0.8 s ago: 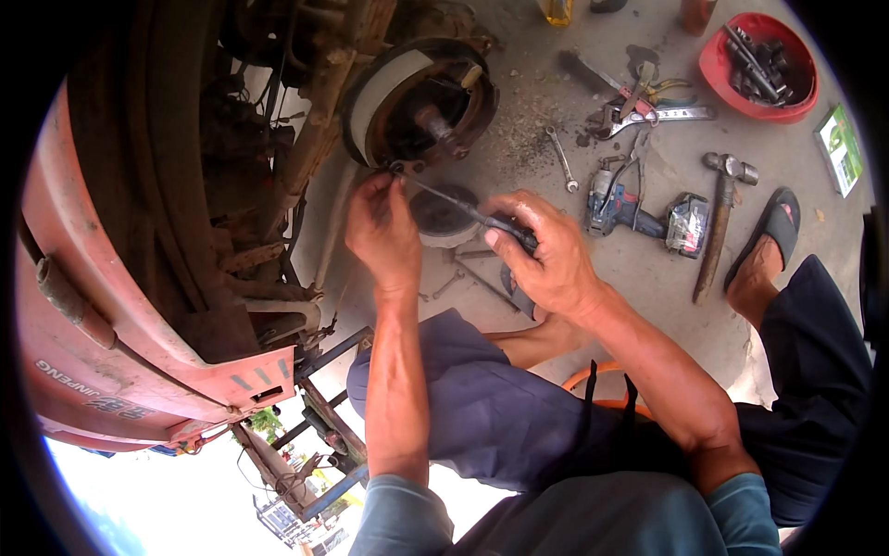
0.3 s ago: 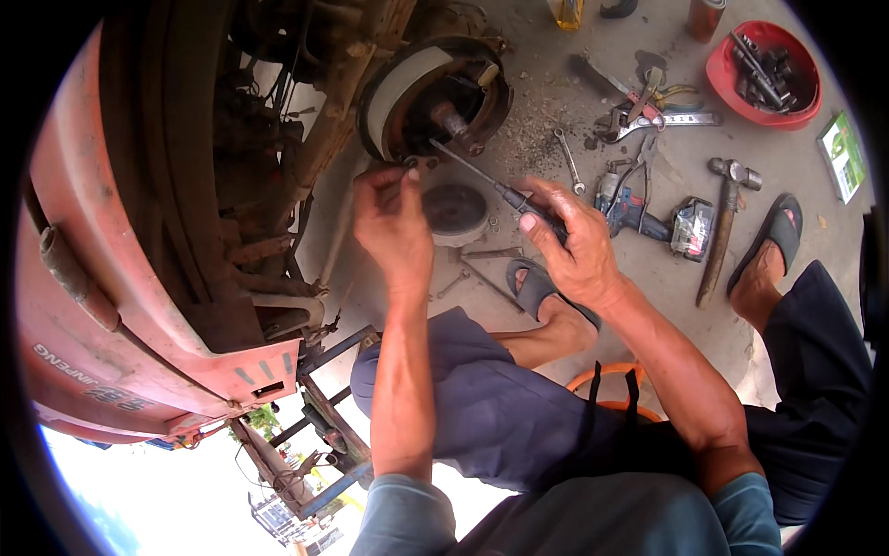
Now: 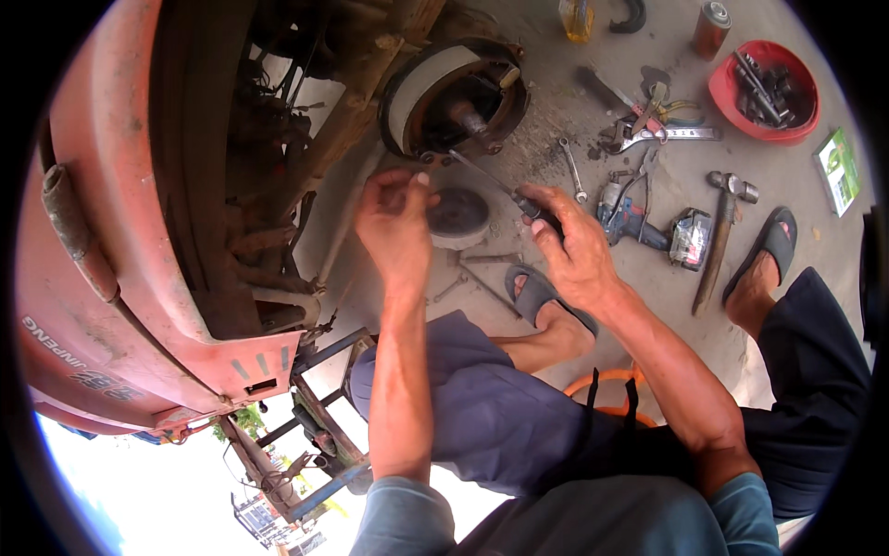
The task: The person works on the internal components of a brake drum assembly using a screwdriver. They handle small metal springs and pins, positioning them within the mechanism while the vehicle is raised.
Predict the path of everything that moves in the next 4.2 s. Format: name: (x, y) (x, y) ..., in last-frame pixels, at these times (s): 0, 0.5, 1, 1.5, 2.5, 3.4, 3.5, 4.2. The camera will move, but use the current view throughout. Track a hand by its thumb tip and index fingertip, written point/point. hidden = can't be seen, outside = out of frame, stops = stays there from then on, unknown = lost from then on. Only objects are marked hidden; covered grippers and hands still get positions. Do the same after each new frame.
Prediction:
black-handled screwdriver: (510, 193) (549, 214) (634, 286) (644, 294) (649, 296) (540, 169) (535, 171) (603, 269)
small metal clip: (420, 175) (434, 169) (431, 168) (440, 174) (454, 182) (440, 152) (440, 152) (470, 182)
left hand: (420, 174)/(411, 174) (434, 171)/(431, 163) (431, 170)/(432, 159) (435, 176)/(441, 166) (451, 188)/(453, 181) (437, 156)/(427, 151) (438, 155)/(427, 150) (467, 183)/(468, 171)
right hand: (538, 224)/(530, 194) (557, 241)/(563, 229) (635, 295)/(639, 287) (644, 304)/(647, 293) (649, 308)/(652, 297) (501, 185)/(514, 191) (495, 179)/(507, 185) (596, 285)/(602, 280)

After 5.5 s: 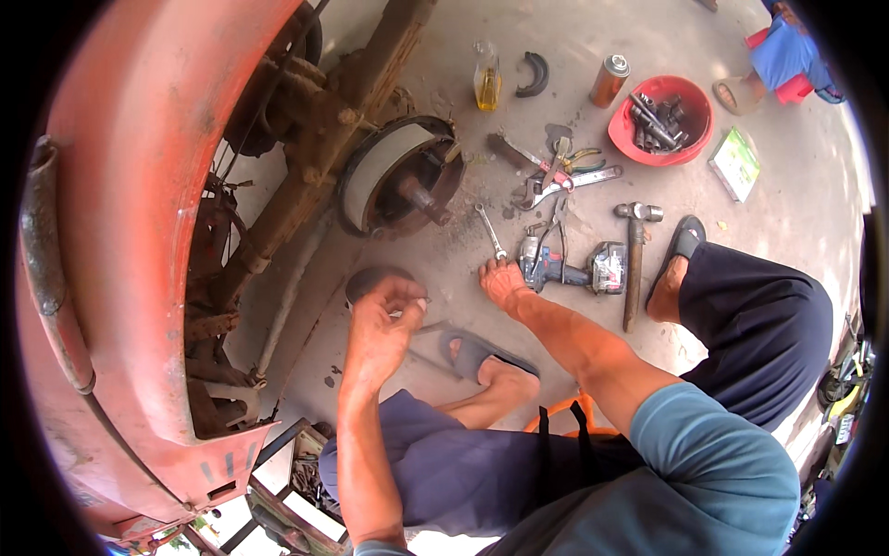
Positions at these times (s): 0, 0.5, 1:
small metal clip: (422, 300) (431, 299) (561, 205)
left hand: (419, 306)/(421, 299) (430, 307)/(430, 298) (550, 212)/(554, 202)
right hand: (489, 279)/(489, 272) (488, 292)/(487, 286) (573, 218)/(567, 210)

